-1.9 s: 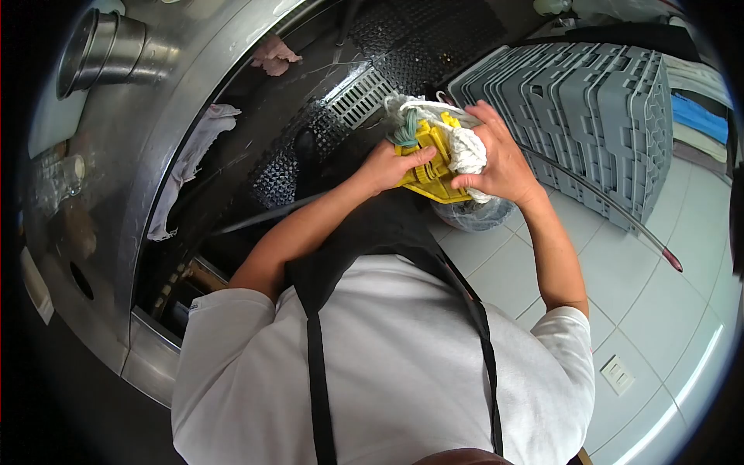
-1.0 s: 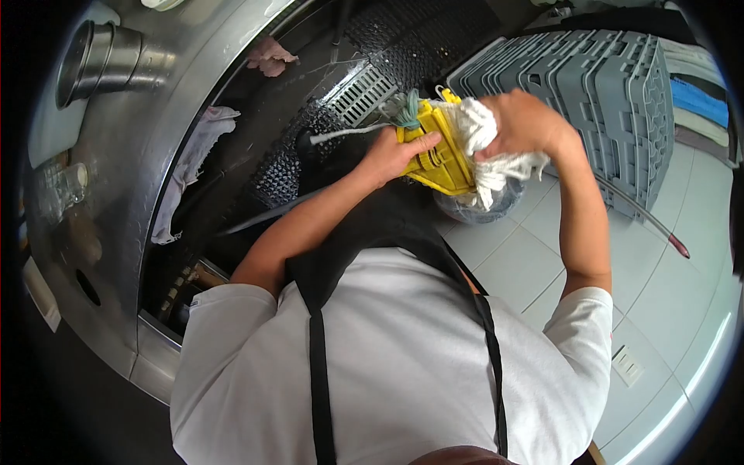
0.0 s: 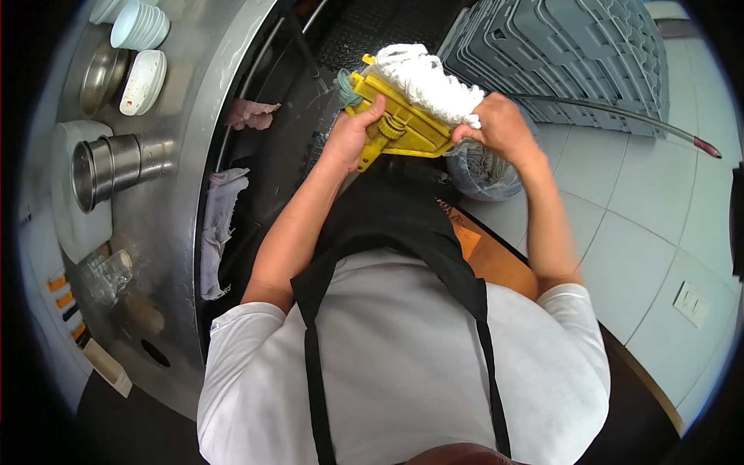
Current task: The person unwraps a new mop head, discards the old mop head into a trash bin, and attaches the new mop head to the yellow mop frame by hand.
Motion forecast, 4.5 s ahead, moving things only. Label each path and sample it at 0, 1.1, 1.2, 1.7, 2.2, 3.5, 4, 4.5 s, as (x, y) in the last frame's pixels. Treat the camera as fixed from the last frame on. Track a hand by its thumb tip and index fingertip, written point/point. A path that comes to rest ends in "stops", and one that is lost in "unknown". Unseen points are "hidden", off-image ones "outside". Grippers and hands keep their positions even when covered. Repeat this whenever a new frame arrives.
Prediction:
yellow mop frame with handle: (401, 122) (391, 146) (391, 147) (378, 154) (354, 164) (371, 187) (352, 197) (345, 185)
white string mop head: (428, 84) (397, 104) (395, 105) (384, 111) (368, 128) (406, 172) (390, 190) (369, 160)
left hand: (380, 96)/(390, 94) (388, 126)/(386, 113) (388, 132)/(386, 118) (374, 147)/(371, 128) (360, 155)/(341, 134) (352, 172)/(324, 146) (361, 191)/(328, 162) (358, 179)/(343, 177)
right hand: (455, 133)/(469, 116) (409, 125)/(405, 89) (410, 130)/(406, 92) (405, 153)/(403, 107) (389, 174)/(376, 119) (377, 139)/(386, 142) (363, 175)/(367, 170) (394, 222)/(359, 179)

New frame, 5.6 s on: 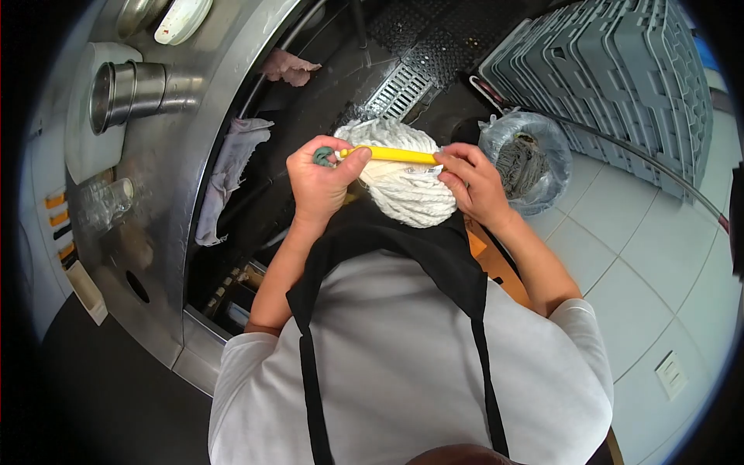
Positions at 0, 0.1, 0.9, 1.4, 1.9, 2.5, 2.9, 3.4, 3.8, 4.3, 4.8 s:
yellow mop frame with handle: (389, 155) (393, 154) (390, 150) (380, 149) (416, 112) (416, 110) (410, 110) (443, 94) (458, 125) (445, 138) (423, 136)
white string mop head: (401, 180) (401, 178) (408, 172) (415, 156) (454, 134) (453, 134) (452, 130) (444, 148) (457, 175) (448, 193) (437, 198)
left hand: (364, 151)/(351, 151) (363, 149)/(350, 150) (390, 123)/(373, 121) (346, 110)/(339, 93) (299, 152)/(263, 167) (341, 116)/(296, 121) (339, 116)/(298, 118) (413, 133)/(415, 96) (425, 139)/(426, 119) (414, 138)/(408, 119) (444, 147)/(372, 111)
right hand: (443, 178)/(440, 160) (444, 189)/(439, 174) (449, 173)/(445, 152) (462, 143)/(456, 125) (488, 140)/(481, 123) (489, 133)/(482, 117) (483, 130)/(474, 116) (482, 139)/(475, 122) (512, 149)/(495, 128) (450, 137)/(443, 126) (429, 124)/(418, 119)

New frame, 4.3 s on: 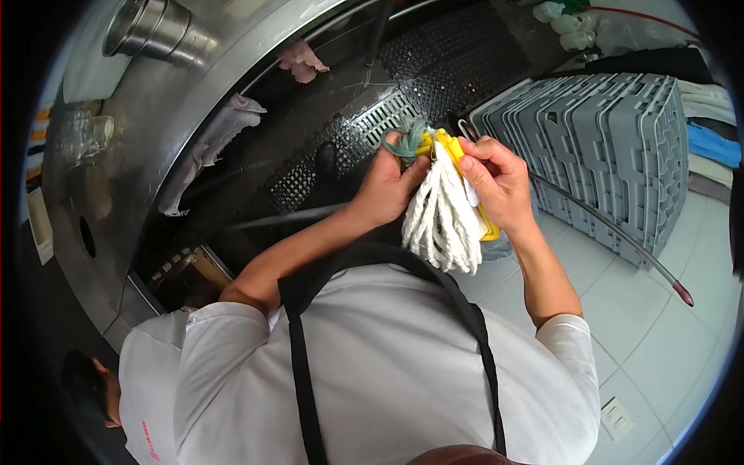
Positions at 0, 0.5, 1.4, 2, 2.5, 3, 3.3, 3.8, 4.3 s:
yellow mop frame with handle: (453, 163) (436, 155) (308, 56) (326, 92) (283, 140) (250, 161) (261, 181) (286, 212) (303, 219)
white string mop head: (444, 212) (434, 214) (333, 134) (348, 126) (321, 192) (261, 190) (272, 208) (294, 241) (314, 237)
left hand: (425, 156)/(422, 137) (455, 169)/(390, 121) (327, 70)/(248, 71) (314, 78)/(251, 87) (289, 138)/(231, 137) (313, 172)/(251, 195) (309, 190)/(239, 229) (310, 233)/(248, 224) (318, 239)/(257, 244)
right hand: (461, 162)/(457, 152) (446, 146)/(437, 139) (317, 39)/(305, 37) (292, 66)/(281, 82) (284, 118)/(268, 151) (245, 137)/(241, 167) (244, 157)/(250, 183) (265, 196)/(274, 212) (295, 204)/(293, 206)

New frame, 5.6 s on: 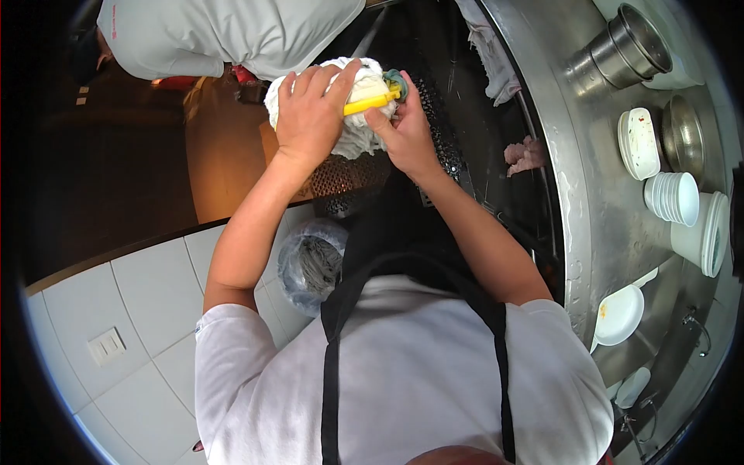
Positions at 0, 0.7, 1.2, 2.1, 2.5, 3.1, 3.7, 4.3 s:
yellow mop frame with handle: (363, 105) (346, 105) (340, 100) (354, 94) (360, 94) (362, 101) stops
white string mop head: (346, 99) (318, 98) (315, 110) (319, 104) (327, 102) (327, 92) (331, 97) (329, 104)
left hand: (340, 95)/(356, 65) (332, 118)/(356, 79) (345, 121)/(353, 65) (346, 93)/(358, 63) (349, 95)/(367, 67) (377, 112)/(378, 61) (387, 119)/(384, 69) (354, 112)/(371, 64)
right hand: (366, 113)/(394, 77) (356, 106)/(375, 72) (345, 94)/(367, 64) (363, 94)/(383, 66) (375, 95)/(379, 96) (376, 100)/(377, 101) (384, 110)/(384, 111) (385, 99)/(380, 104)

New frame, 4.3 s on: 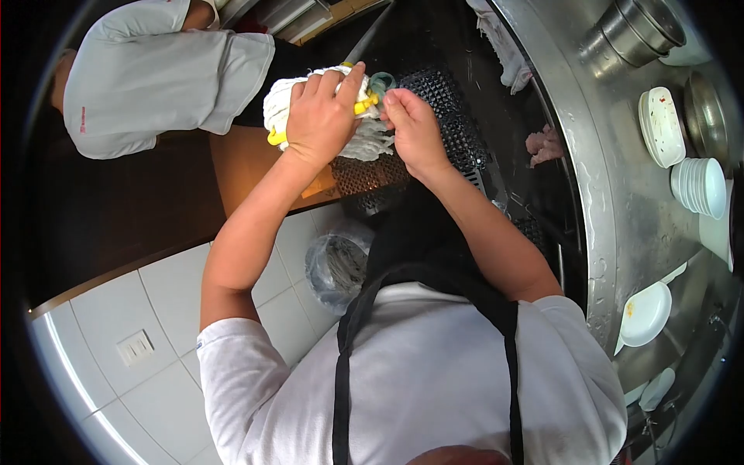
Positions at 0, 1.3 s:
white string mop head: (325, 110) (384, 117)
left hand: (354, 116)/(362, 66) (408, 82)/(413, 58)
right hand: (382, 100)/(378, 105) (454, 109)/(458, 101)

